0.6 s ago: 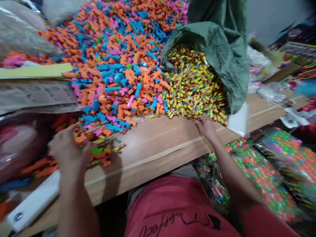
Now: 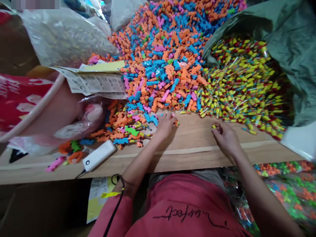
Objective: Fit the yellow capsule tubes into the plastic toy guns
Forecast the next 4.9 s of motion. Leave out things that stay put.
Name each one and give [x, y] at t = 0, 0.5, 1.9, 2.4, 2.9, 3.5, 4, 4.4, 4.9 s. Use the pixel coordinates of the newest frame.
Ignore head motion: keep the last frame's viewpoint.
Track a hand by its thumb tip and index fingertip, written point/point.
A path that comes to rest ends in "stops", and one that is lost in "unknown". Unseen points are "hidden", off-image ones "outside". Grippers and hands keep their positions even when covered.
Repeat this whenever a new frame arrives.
orange toy gun: [174, 120] [187, 123] [186, 133] hidden hidden hidden hidden hidden hidden
yellow capsule tube: [215, 126] [193, 126] [193, 133] hidden hidden hidden hidden hidden hidden
blue toy gun: [154, 120] [154, 120] [154, 120] [154, 120] [172, 119] [183, 130] [183, 132] [142, 123] [134, 128]
yellow capsule tube: hidden hidden hidden hidden [213, 126] [194, 131] [193, 133] [157, 122] [145, 127]
left hand: [175, 124]/[176, 122] [191, 128]/[188, 123] [183, 134]/[188, 133] [159, 116]/[158, 114] [176, 123]/[172, 118] [188, 124]/[178, 127] [189, 127]/[180, 129] [153, 119]/[145, 117] [165, 123]/[162, 121]
right hand: [213, 129]/[213, 124] [191, 128]/[189, 125] [191, 134]/[187, 134] [240, 128]/[241, 130] [211, 129]/[210, 123] [192, 132]/[188, 127] [193, 133]/[188, 131] [208, 125]/[205, 121] [215, 123]/[211, 124]

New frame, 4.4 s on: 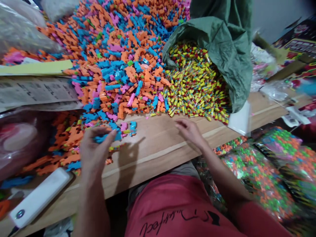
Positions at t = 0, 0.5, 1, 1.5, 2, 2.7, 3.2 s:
blue toy gun: [106, 137] [96, 145] [96, 145] [96, 145] [96, 145] hidden hidden
yellow capsule tube: [125, 132] [113, 140] [113, 140] [113, 140] [113, 140] hidden hidden
blue toy gun: [133, 128] [133, 126] [149, 126] [160, 132] [163, 137] [85, 138] [85, 138]
yellow capsule tube: hidden hidden [177, 124] [167, 131] [168, 136] hidden hidden
pink toy gun: [124, 128] [124, 128] [124, 128] [124, 128] [124, 128] [123, 131] [147, 128]
left hand: [116, 131]/[107, 130] [136, 130]/[133, 129] [148, 129]/[151, 127] [160, 134]/[162, 131] [157, 137]/[165, 133] [121, 128]/[117, 126] [148, 130]/[150, 128]
right hand: [176, 125]/[174, 122] [183, 122]/[180, 123] [177, 125]/[175, 125] [167, 132]/[161, 131] [166, 137]/[162, 136] [183, 127]/[182, 128] [168, 132]/[166, 129]

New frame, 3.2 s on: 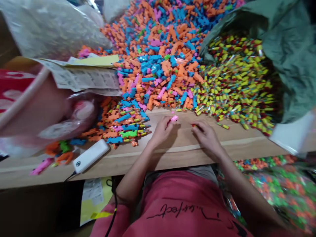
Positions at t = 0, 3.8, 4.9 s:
pink toy gun: [173, 120] [128, 121] [128, 121]
yellow capsule tube: hidden [213, 127] [194, 126]
left hand: [174, 122]/[176, 120] [90, 83]/[87, 71] [166, 96]/[167, 92]
right hand: [194, 127]/[191, 124] [212, 127]/[211, 125] [193, 127]/[190, 125]

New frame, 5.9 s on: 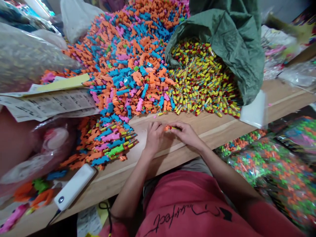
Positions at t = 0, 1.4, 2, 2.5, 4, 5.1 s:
orange toy gun: hidden hidden hidden hidden [159, 122] [166, 128]
yellow capsule tube: hidden hidden [195, 121] [196, 120] [182, 122] [172, 128]
left hand: [164, 129]/[168, 125] [155, 117]/[157, 119] [175, 133]/[175, 134] [79, 119]/[67, 112] [161, 125]/[163, 123] [166, 128]/[169, 125]
right hand: [170, 130]/[167, 126] [190, 117]/[188, 118] [172, 131]/[174, 131] [200, 121]/[199, 121] [183, 125]/[180, 122] [170, 130]/[166, 126]

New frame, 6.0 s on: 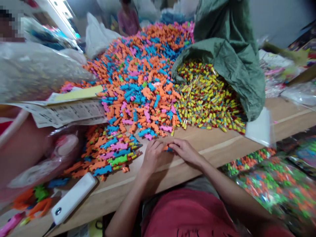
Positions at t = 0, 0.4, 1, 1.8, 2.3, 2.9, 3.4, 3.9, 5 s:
blue toy gun: [170, 149] [170, 149] [166, 145] [171, 145] [165, 144] [164, 147] [164, 149] [101, 149] [96, 160]
yellow capsule tube: hidden hidden [176, 140] [177, 143] [175, 145] [174, 147] [175, 147] [116, 143] [108, 160]
blue toy gun: [145, 132] [145, 132] [145, 132] [145, 132] [145, 132] [145, 132] [145, 132] [145, 132] [165, 144]
yellow capsule tube: hidden hidden hidden hidden hidden hidden hidden [206, 127] [177, 146]
left hand: [163, 150]/[170, 146] [130, 149]/[133, 140] [170, 144]/[166, 140] [170, 146]/[173, 139] [165, 141]/[160, 139] [164, 141]/[158, 143] [163, 144]/[161, 147] [108, 139]/[95, 134] [169, 141]/[165, 142]
right hand: [170, 145]/[166, 147] [174, 138]/[166, 137] [177, 142]/[174, 140] [176, 145]/[172, 142] [175, 147]/[172, 143] [173, 149]/[168, 144] [174, 147]/[170, 148] [203, 129]/[201, 128] [175, 147]/[171, 141]

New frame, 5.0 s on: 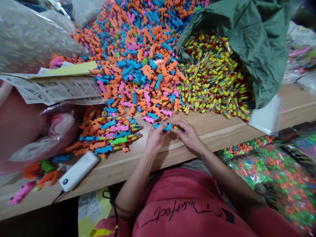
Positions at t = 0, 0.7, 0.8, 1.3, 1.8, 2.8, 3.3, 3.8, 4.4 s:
blue toy gun: [163, 127] [164, 128] [165, 129] [163, 129] [145, 129] [99, 130] stops
yellow capsule tube: [176, 128] [176, 128] [177, 129] [175, 128] [154, 126] [111, 123] stops
pink toy gun: [149, 119] [149, 119] [149, 119] [149, 119] [149, 119] [158, 127] [167, 127] [169, 130] [144, 122]
yellow capsule tube: hidden hidden hidden hidden [202, 111] [174, 129] [174, 127] [174, 130] [151, 120]
right hand: [174, 129]/[170, 124] [174, 130]/[170, 126] [175, 130]/[170, 127] [176, 129]/[169, 128] [202, 113]/[199, 114] [174, 130]/[171, 129] [174, 129]/[170, 126] [174, 131]/[170, 128] [190, 119]/[188, 115]

